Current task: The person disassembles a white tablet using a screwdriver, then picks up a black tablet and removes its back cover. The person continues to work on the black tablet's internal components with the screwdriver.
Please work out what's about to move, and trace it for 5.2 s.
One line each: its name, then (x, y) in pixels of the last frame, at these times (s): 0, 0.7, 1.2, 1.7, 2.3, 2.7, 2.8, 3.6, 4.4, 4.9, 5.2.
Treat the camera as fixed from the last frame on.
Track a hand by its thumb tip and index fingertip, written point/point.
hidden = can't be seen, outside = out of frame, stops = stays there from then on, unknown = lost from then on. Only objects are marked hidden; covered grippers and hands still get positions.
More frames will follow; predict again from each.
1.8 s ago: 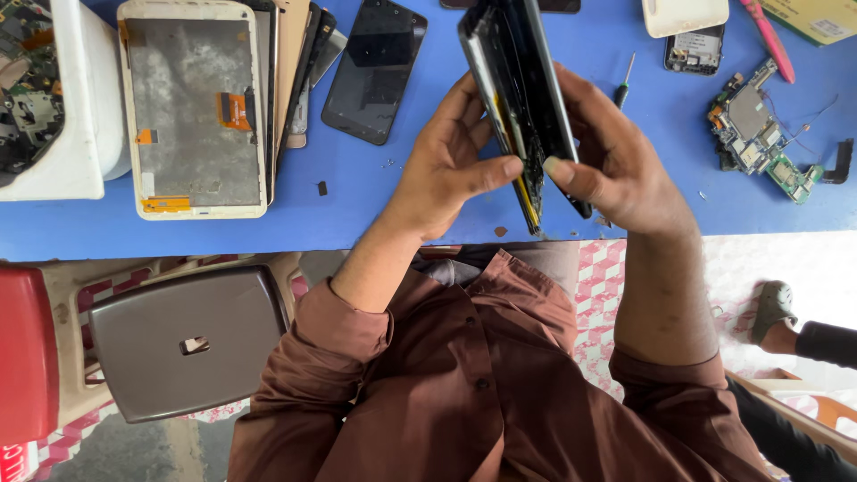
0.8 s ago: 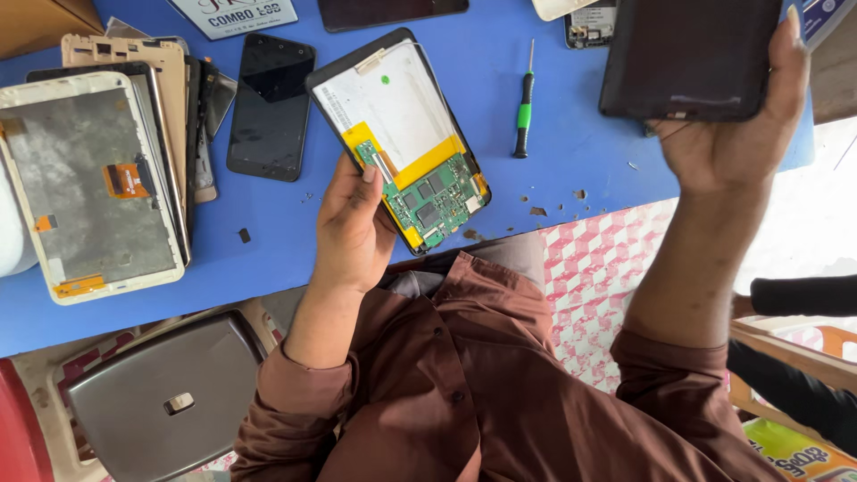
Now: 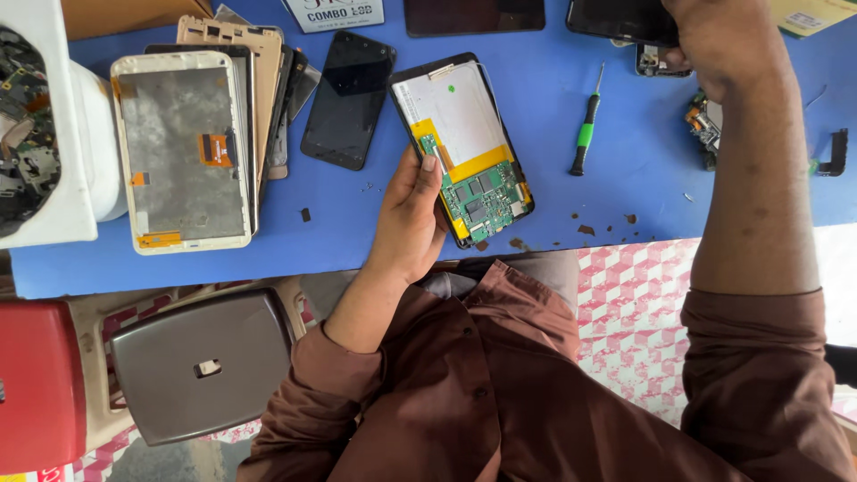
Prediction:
black tablet back cover: (623, 16) (577, 79) stops
black tablet with exposed internals: (462, 147) (466, 142) (487, 171) (521, 136) (514, 140) (521, 141) (527, 140) (530, 143) (466, 183) stops
green and black screwdriver: (587, 129) (587, 129) (587, 129) (587, 129) (587, 129) (587, 129) (587, 129) (631, 125) (684, 131) (674, 107) (675, 110)
green L-shaped circuit board: (482, 201) (481, 199) (486, 228) (472, 174) (464, 162) (474, 170) (479, 169) (485, 166) (417, 191) stops
left hand: (429, 161)/(446, 128) (423, 155)/(450, 127) (430, 168)/(456, 138) (411, 190)/(413, 133) (477, 231)/(434, 118) (482, 224)/(457, 107) (482, 221)/(461, 109) (484, 216)/(479, 98) (509, 273)/(489, 164) (569, 330)/(561, 259) (683, 226)/(690, 147)
right hand: outside/(668, 16) (650, 108)/(652, 85) (545, 155)/(540, 124) (578, 133)/(561, 121) (542, 173)/(538, 157) (538, 193)/(538, 165) (552, 201)/(557, 176) (632, 153)/(642, 134) (691, 160)/(690, 149) (677, 144)/(671, 138) (659, 141)/(655, 134)

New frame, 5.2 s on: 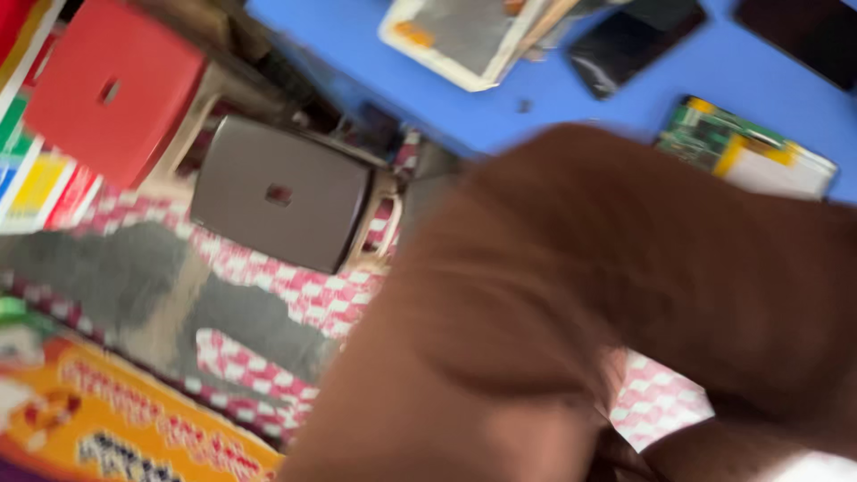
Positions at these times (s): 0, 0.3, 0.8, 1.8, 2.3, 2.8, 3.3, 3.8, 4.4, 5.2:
black tablet with exposed internals: (747, 158) (747, 158) (747, 158) (747, 158) (747, 158) (747, 158) (747, 158) (747, 158) (613, 151) (623, 145)
green and black screwdriver: (831, 142) (831, 146) (831, 151) outside (832, 178) (808, 195) (788, 196) (784, 191) (767, 178) (778, 199)
green L-shaped circuit board: (696, 134) (696, 134) (696, 134) (696, 134) (696, 134) (696, 134) (696, 134) (696, 134) (567, 148) (581, 135)
left hand: (819, 245)/(856, 163) outside (824, 396)/(847, 352) (481, 156)/(477, 144) (635, 437)/(604, 408) (597, 428)/(595, 418) (540, 246)/(552, 234) (564, 220)/(580, 98) (566, 212)/(570, 88) (561, 204)/(575, 80)
right hand: (806, 167)/(802, 161) (833, 179)/(831, 173) (825, 190)/(827, 189) (776, 235)/(841, 221) (777, 230)/(819, 213) (777, 244)/(805, 222) (823, 233)/(805, 220) outside/(816, 201) (823, 189)/(772, 187) (814, 203)/(787, 197)

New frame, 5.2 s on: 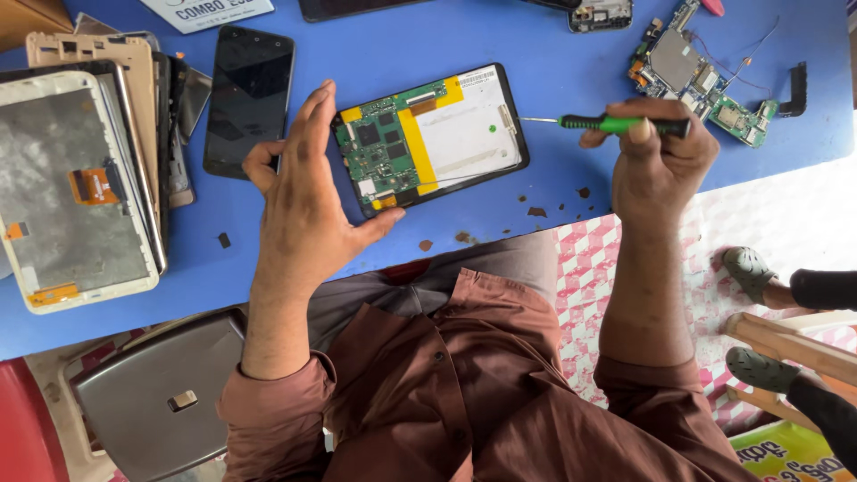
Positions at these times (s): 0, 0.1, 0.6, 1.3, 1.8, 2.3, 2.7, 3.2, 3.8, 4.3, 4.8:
green and black screwdriver: (611, 125) (607, 117) (596, 115) (595, 111) (596, 110) (597, 111) (611, 106) (565, 152) (493, 194) (521, 112) (525, 105)
left hand: (404, 221)/(325, 99) (400, 217)/(327, 98) (396, 213)/(328, 97) (397, 211)/(329, 96) (397, 213)/(330, 98) (398, 213)/(331, 98) (402, 215)/(331, 98) (411, 223)/(327, 104) (419, 235)/(329, 113) (421, 230)/(334, 112) (420, 226)/(330, 109)
right hand: (640, 125)/(619, 116) (633, 108)/(615, 113) (615, 99)/(602, 111) (623, 93)/(604, 102) (626, 91)/(604, 100) (630, 88)/(606, 101) (648, 88)/(628, 102) (572, 151)/(574, 144) (508, 196)/(504, 174) (538, 119)/(533, 104) (539, 93)/(534, 95)

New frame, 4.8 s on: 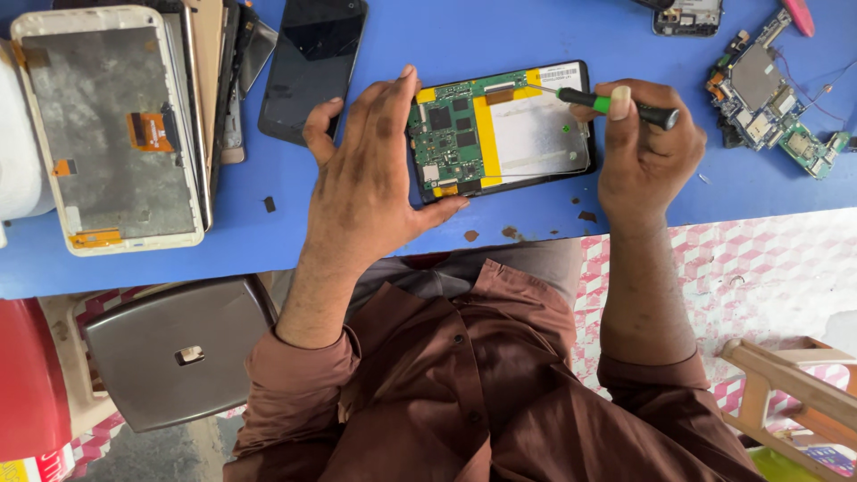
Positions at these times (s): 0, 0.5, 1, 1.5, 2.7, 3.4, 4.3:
green and black screwdriver: (599, 103) (609, 105) (590, 137) (557, 172) (562, 210) (520, 229) (530, 203)
left hand: (464, 212)/(405, 77) (460, 209)/(401, 77) (460, 221)/(406, 79) (415, 150)/(390, 93) (440, 156)/(411, 93) (428, 148)/(420, 110) (427, 145)/(418, 108)
right hand: (618, 92)/(607, 94) (639, 94)/(618, 98) (615, 128)/(604, 127) (571, 161)/(570, 159) (581, 207)/(575, 193) (524, 227)/(525, 218) (545, 199)/(538, 191)

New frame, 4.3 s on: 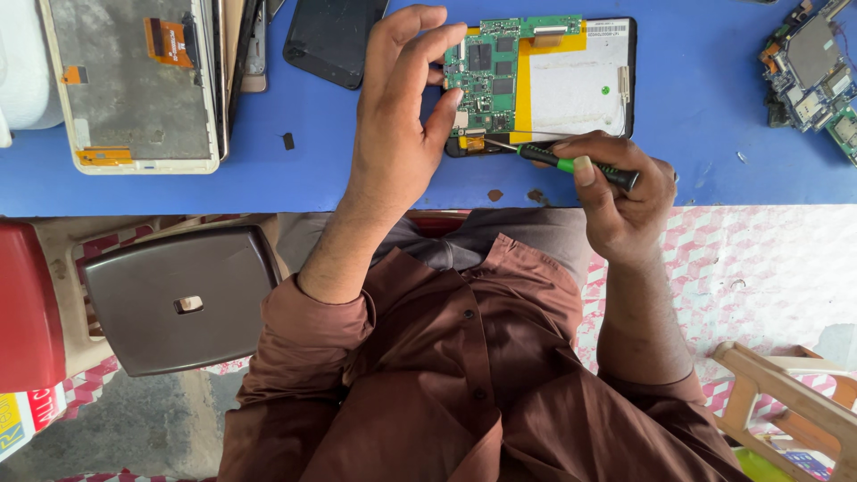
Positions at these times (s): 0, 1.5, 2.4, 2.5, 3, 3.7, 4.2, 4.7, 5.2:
green and black screwdriver: (562, 163) (553, 173) (558, 171) (561, 171) (546, 172) (534, 151) (566, 148) stops
left hand: (460, 90)/(459, 41) (461, 94)/(461, 42) (473, 106)/(464, 44) (475, 104)/(463, 46) (469, 98)/(457, 36) (469, 94)/(455, 30) stops
right hand: (580, 159)/(572, 151) (560, 166)/(566, 161) (563, 166)/(572, 159) (570, 166)/(575, 157) (547, 166)/(559, 159) (532, 137)/(543, 143) (589, 133)/(583, 146) (586, 129)/(575, 139) (593, 133)/(577, 143)

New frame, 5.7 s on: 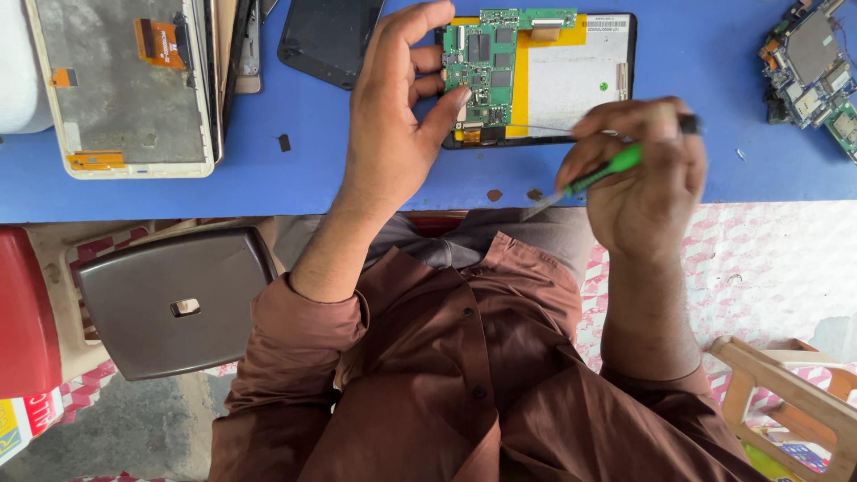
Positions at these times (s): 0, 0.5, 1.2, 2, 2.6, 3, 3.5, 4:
green and black screwdriver: (619, 163) (538, 183) (523, 210) (485, 207) (547, 190) (551, 191) (554, 186) (551, 182)
left hand: (465, 88)/(445, 22) (475, 92)/(450, 15) (475, 92)/(450, 14) (468, 90)/(446, 13) (471, 88)/(450, 12) (471, 89)/(453, 11) (468, 84)/(450, 2) (471, 81)/(462, 20)
right hand: (661, 119)/(612, 133) (554, 131)/(520, 137) (524, 168)/(510, 164) (476, 192)/(474, 178) (545, 134)/(512, 151) (540, 135)/(506, 152) (552, 128)/(511, 144) (544, 131)/(514, 148)

